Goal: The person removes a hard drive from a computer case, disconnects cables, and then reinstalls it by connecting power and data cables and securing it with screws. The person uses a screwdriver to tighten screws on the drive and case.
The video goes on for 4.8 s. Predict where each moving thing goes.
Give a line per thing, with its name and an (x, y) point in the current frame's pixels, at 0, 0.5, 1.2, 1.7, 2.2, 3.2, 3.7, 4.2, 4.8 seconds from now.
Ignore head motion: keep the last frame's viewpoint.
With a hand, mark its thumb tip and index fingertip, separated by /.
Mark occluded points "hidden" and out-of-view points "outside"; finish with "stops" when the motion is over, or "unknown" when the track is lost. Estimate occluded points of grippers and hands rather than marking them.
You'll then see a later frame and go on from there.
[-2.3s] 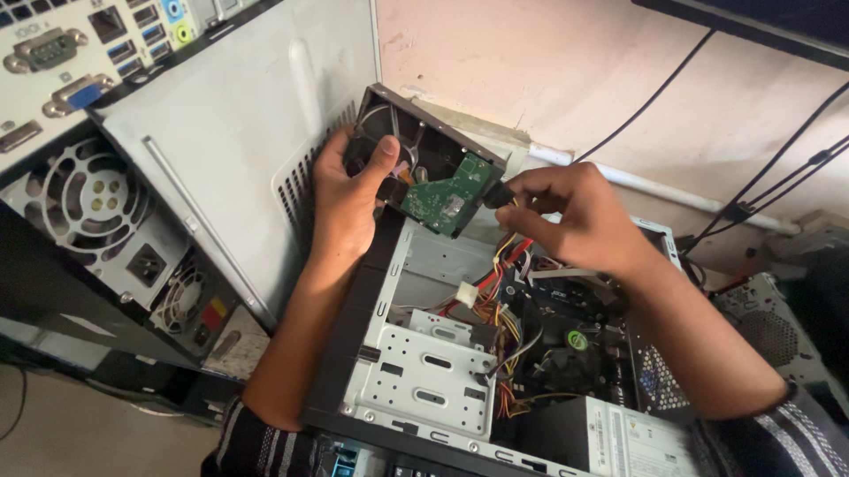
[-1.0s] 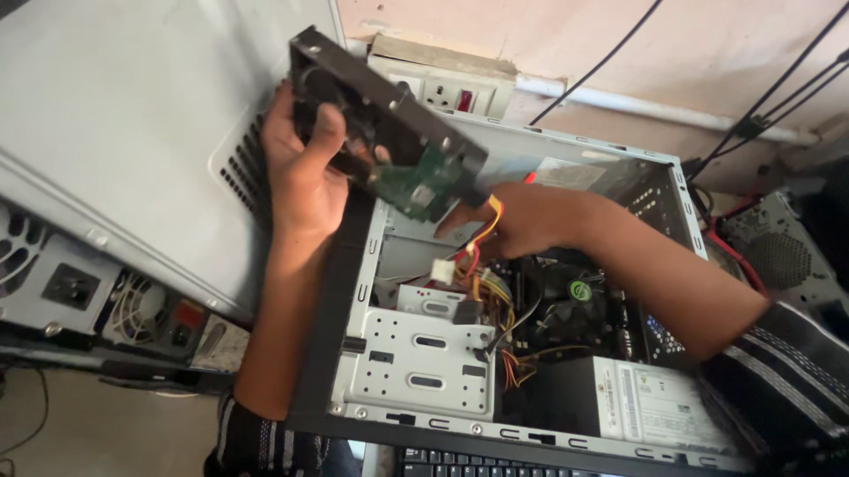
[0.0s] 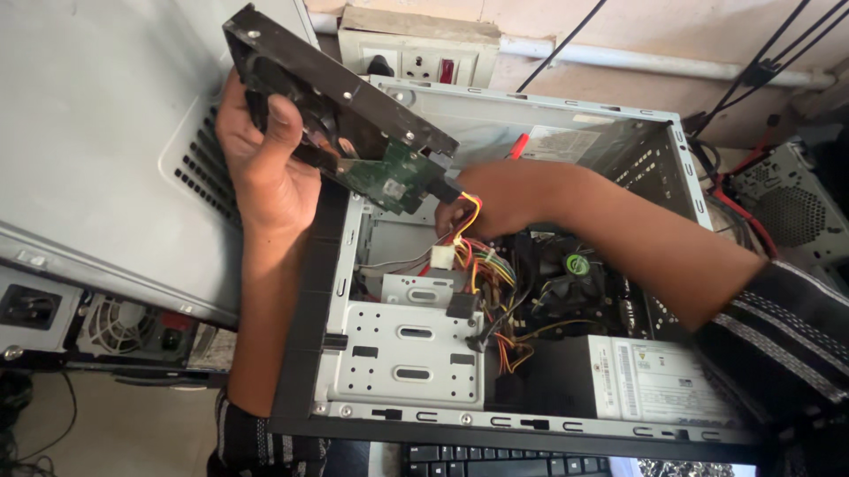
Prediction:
large black hard drive with green circuit board: (338, 115) (335, 115) (344, 110) (340, 106) (341, 110) (340, 111) (355, 111) (339, 110) (341, 103)
yellow and red power cable with black plug: (471, 215) (464, 213) (471, 199) (466, 193) (466, 197) (466, 199) (475, 207) (468, 203) (468, 196)
red SATA data cable: (519, 147) (519, 147) (519, 147) (519, 147) (519, 147) (519, 147) (467, 219) (431, 217) (458, 245)
grey SATA data cable: (501, 315) (501, 315) (495, 210) (470, 222) (468, 220) (477, 286) stops
left hand: (280, 109)/(279, 70) (280, 101)/(287, 82) (283, 92)/(276, 55) (271, 91)/(273, 58) (268, 91)/(274, 62) (272, 97)/(272, 69) (290, 95)/(299, 76) (276, 91)/(277, 65) (268, 83)/(269, 55)
right hand: (470, 241)/(443, 241) (486, 230)/(456, 223) (532, 187)/(519, 189) (448, 199)/(451, 191) (454, 181)/(452, 168) (492, 225)/(483, 246) (453, 247)/(432, 251) (453, 216)/(434, 207) (468, 247)/(449, 238)

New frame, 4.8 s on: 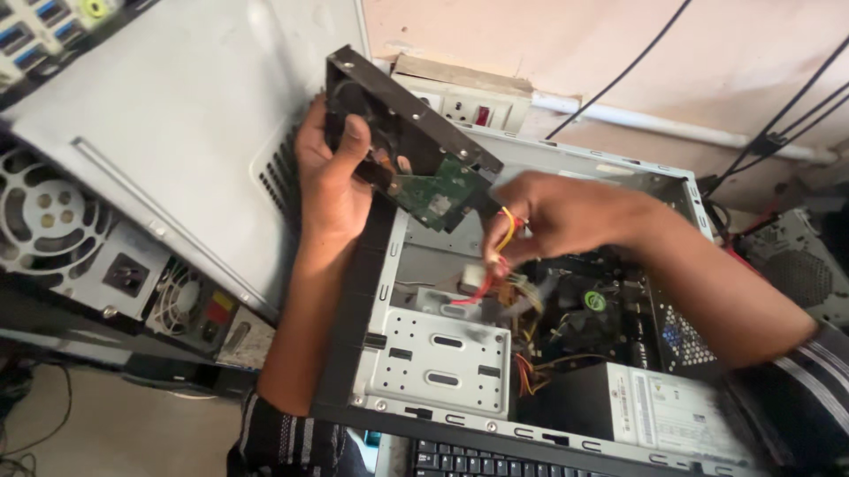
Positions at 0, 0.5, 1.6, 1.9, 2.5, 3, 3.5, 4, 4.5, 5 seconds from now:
large black hard drive with green circuit board: (409, 142) (410, 138) (413, 129) (415, 129) (415, 128) (416, 123) (431, 143) (447, 190) (486, 188) (437, 236)
yellow and red power cable with black plug: (508, 228) (502, 229) (537, 201) (535, 207) (535, 206) (534, 199) (531, 240) (501, 303) (483, 279) (436, 271)
red SATA data cable: (488, 276) (486, 240) (529, 242) (525, 239) (526, 237) (523, 242) (516, 236) (493, 298) (492, 281) (461, 284)
left hand: (356, 121)/(355, 99) (358, 117)/(355, 91) (363, 104)/(360, 89) (367, 102)/(363, 90) (368, 105)/(366, 90) (370, 105)/(361, 85) (383, 120)/(385, 105) (436, 151)/(428, 126) (411, 140)/(418, 120) (427, 155)/(427, 144)
right hand: (501, 275)/(484, 266) (506, 276)/(491, 251) (514, 210)/(532, 215) (513, 213)/(527, 208) (514, 208)/(527, 206) (507, 195)/(524, 197) (527, 199)/(532, 187) (499, 212)/(456, 205) (547, 220)/(510, 196) (478, 250)/(439, 230)

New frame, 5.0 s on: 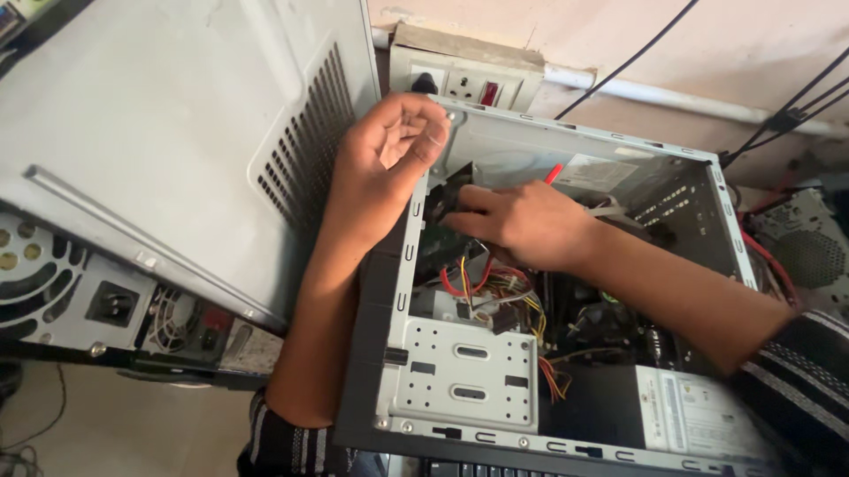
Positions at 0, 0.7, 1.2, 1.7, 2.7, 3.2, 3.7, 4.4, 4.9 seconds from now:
large black hard drive with green circuit board: (448, 223) (448, 213) (447, 221) (450, 223) (437, 233) (436, 227) (428, 231) (444, 256) (444, 256)
yellow and red power cable with black plug: (464, 278) (449, 304) stops
left hand: (444, 136)/(443, 122) (448, 137)/(446, 126) (450, 145)/(447, 136) (452, 148)/(447, 146) (454, 151)/(447, 150) (451, 152)/(444, 151) (455, 156)/(446, 154) (464, 175)/(449, 159) (470, 200)/(465, 182)
right hand: (492, 238)/(450, 217) (483, 257)/(452, 240) (481, 256)/(444, 236) (479, 252)/(443, 237) (460, 237)/(435, 196) (456, 239)/(441, 214) (448, 235)/(448, 208) (461, 231)/(475, 219) (604, 220)/(652, 235)

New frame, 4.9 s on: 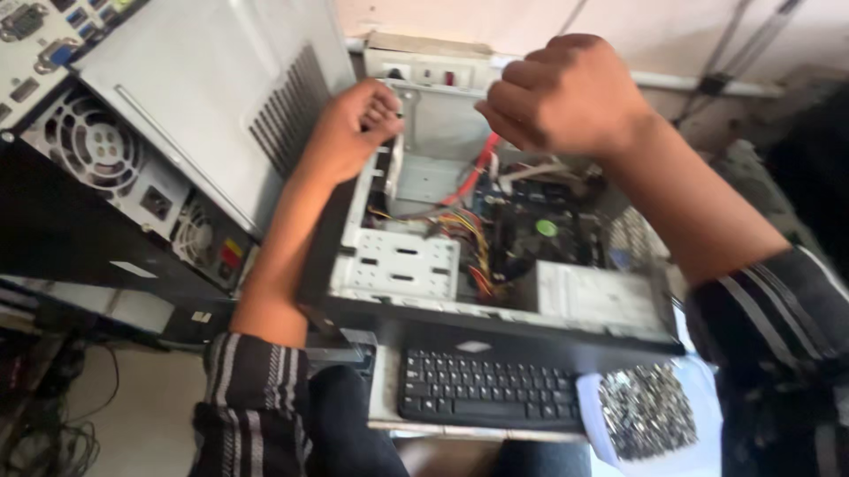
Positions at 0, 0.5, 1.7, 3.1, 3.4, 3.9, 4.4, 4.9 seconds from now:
small hard drive with white label: hidden (671, 319) (740, 414) (659, 229) (650, 234) (656, 234) (656, 229) (663, 238)
left hand: (403, 126)/(395, 110) (395, 190)/(389, 166) (589, 471)/(614, 470) (594, 302)/(588, 279) (606, 300)/(570, 293) (604, 301)/(574, 283) (608, 302)/(575, 285) (585, 284)/(565, 271)
right hand: (482, 100)/(518, 103) (718, 371)/(719, 375) (769, 443)/(774, 453) (631, 242)/(630, 218) (625, 252)/(627, 218) (633, 255)/(631, 222) (633, 247)/(629, 220) (631, 260)/(650, 224)

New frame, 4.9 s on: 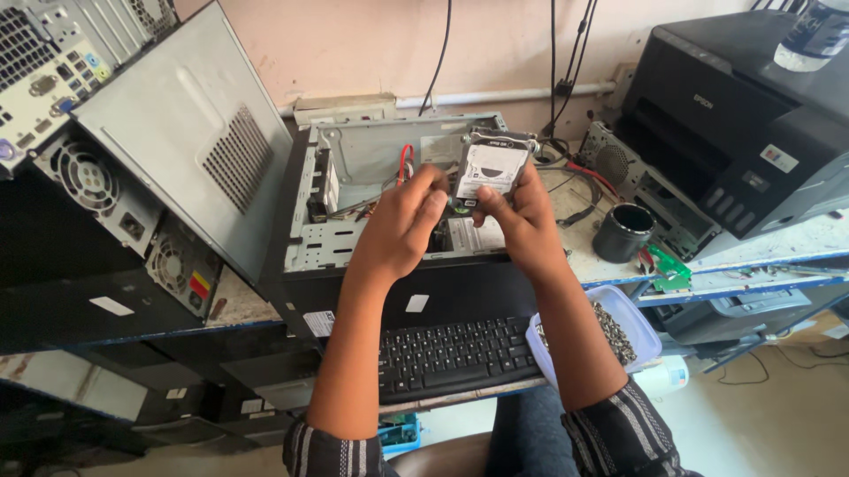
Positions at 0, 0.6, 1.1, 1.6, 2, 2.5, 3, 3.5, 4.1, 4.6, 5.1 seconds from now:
small hard drive with white label: (492, 170) (493, 169) (495, 167) (493, 170) (491, 171) (490, 171) (501, 187) (645, 302) (656, 325) (531, 345) (461, 356)
left hand: (441, 193)/(438, 199) (456, 196)/(446, 198) (453, 209)/(448, 194) (451, 205)/(446, 196) (456, 199)/(447, 205) (459, 203)/(444, 207) (470, 215)/(454, 226) (617, 327)/(605, 318) (610, 325)/(593, 309) (519, 353)/(510, 350) (451, 360)/(454, 348)
right hand: (481, 189)/(486, 166) (482, 189)/(487, 166) (485, 187)/(488, 167) (483, 188)/(488, 169) (481, 189)/(486, 168) (482, 191)/(485, 172) (491, 210)/(499, 177) (636, 318)/(636, 296) (647, 338)/(645, 325) (586, 337)/(579, 337) (663, 279)/(668, 266)

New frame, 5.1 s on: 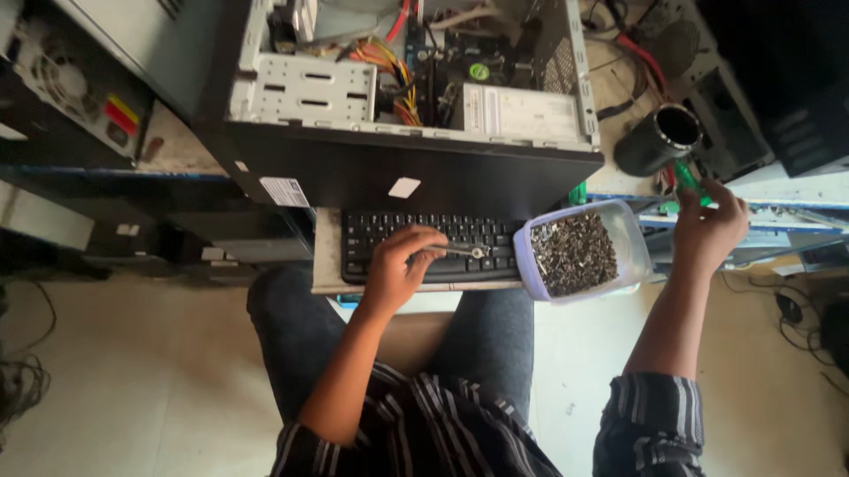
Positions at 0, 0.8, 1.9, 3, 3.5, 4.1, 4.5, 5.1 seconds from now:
green-handled screwdriver: (687, 179) (840, 263) (599, 229) (529, 242) (560, 237) (562, 241) (570, 224) hidden
left hand: (436, 251)/(442, 240) (446, 248)/(451, 232) (475, 254)/(472, 236) (476, 251)/(473, 236) (476, 252)/(474, 236) (469, 245)/(471, 230) (472, 249)/(467, 236) (470, 250)/(466, 238)
right hand: (689, 198)/(702, 185) outside (643, 225)/(689, 199) (521, 229)/(524, 212) (541, 229)/(562, 203) (545, 222)/(539, 228) (580, 202)/(581, 182) (646, 216)/(578, 243)

